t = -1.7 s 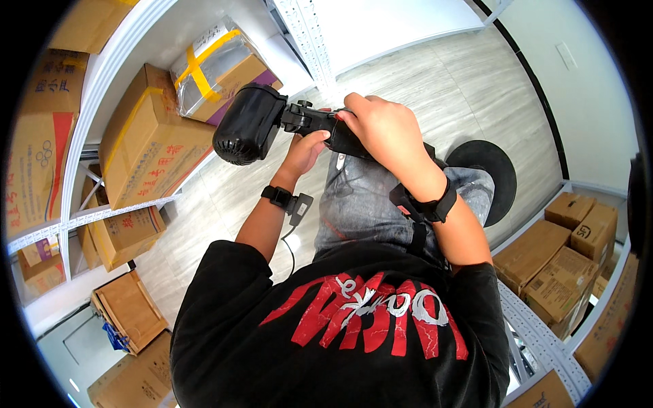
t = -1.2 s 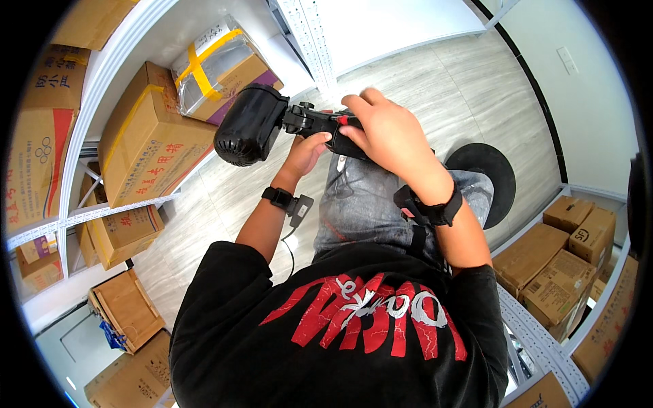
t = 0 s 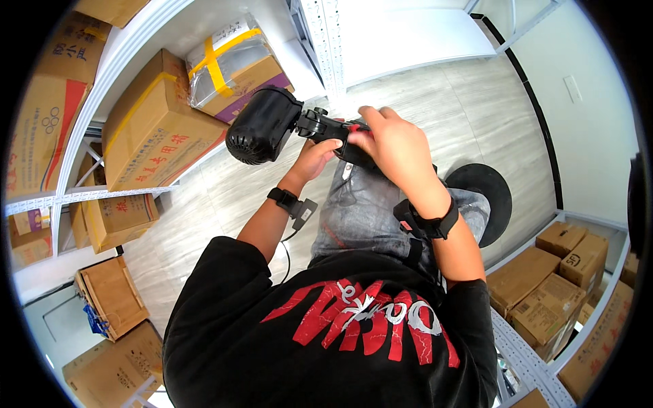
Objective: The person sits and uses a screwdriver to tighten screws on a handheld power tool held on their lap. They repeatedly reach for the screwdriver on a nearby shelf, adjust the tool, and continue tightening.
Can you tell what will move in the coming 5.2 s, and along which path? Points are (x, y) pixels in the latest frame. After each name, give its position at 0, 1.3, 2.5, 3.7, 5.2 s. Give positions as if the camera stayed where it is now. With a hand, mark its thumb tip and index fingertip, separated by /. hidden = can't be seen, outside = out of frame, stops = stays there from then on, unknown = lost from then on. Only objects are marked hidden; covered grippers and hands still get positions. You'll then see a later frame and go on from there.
black pedestal fan body with motor: (347, 146) (347, 146) (351, 145) (345, 143) (365, 142)
right hand: (366, 139)/(371, 129) (361, 132)/(371, 127) (361, 132)/(371, 129) (362, 144)/(363, 140) (375, 126)/(377, 124)

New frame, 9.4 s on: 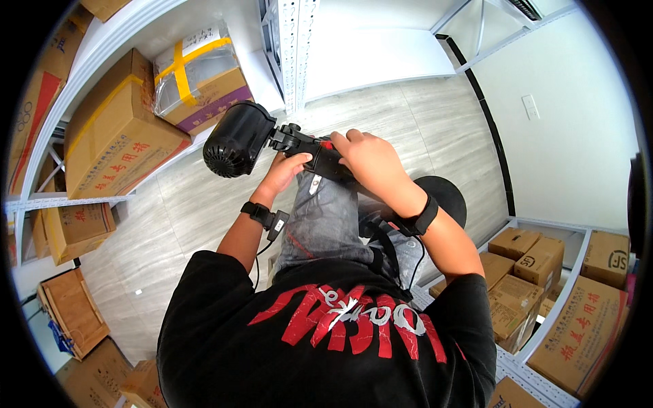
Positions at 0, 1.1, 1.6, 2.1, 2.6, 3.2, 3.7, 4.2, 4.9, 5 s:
red and black screwdriver: (329, 145) (431, 86) (467, 10) outside outside stops
left hand: (308, 155)/(310, 141) (308, 159)/(313, 142) (305, 162)/(306, 146) (300, 166)/(299, 148) stops
right hand: (343, 154)/(346, 148) (445, 100)/(446, 87) (475, 20)/(476, 15) outside outside stops

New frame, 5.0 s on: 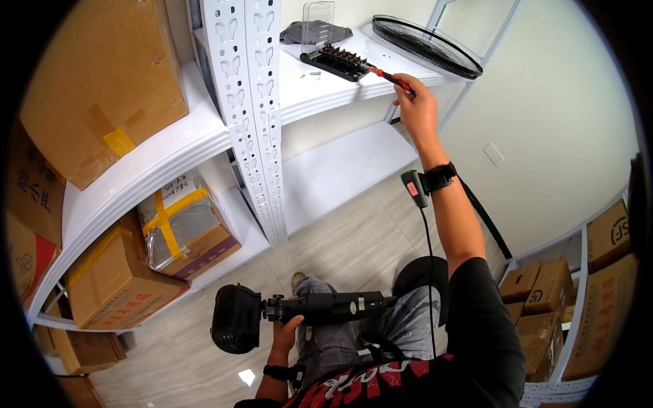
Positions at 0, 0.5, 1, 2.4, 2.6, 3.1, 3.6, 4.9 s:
red and black screwdriver: (388, 76) (420, 136) (356, 313) (341, 312) (348, 313) (340, 326) (329, 329) (320, 329)
right hand: (396, 88)/(397, 77) (438, 157)/(436, 140) (371, 315)/(367, 306) (353, 315)/(348, 307) (359, 320)/(355, 312) (354, 331)/(349, 324) (341, 335)/(339, 328) (320, 334)/(333, 323)

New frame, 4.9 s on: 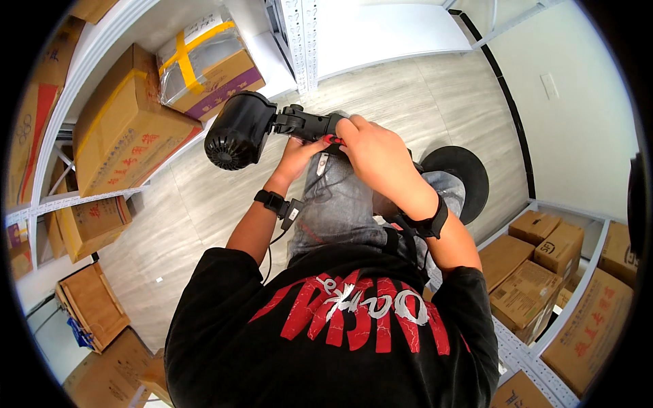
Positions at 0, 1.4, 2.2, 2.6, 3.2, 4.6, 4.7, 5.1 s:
right hand: (332, 147)/(350, 135) (344, 144)/(359, 129) (346, 146)/(356, 132) (343, 149)/(358, 132) (331, 150)/(350, 136) (340, 149)/(348, 136) (345, 151)/(354, 135) (340, 145)/(352, 133)

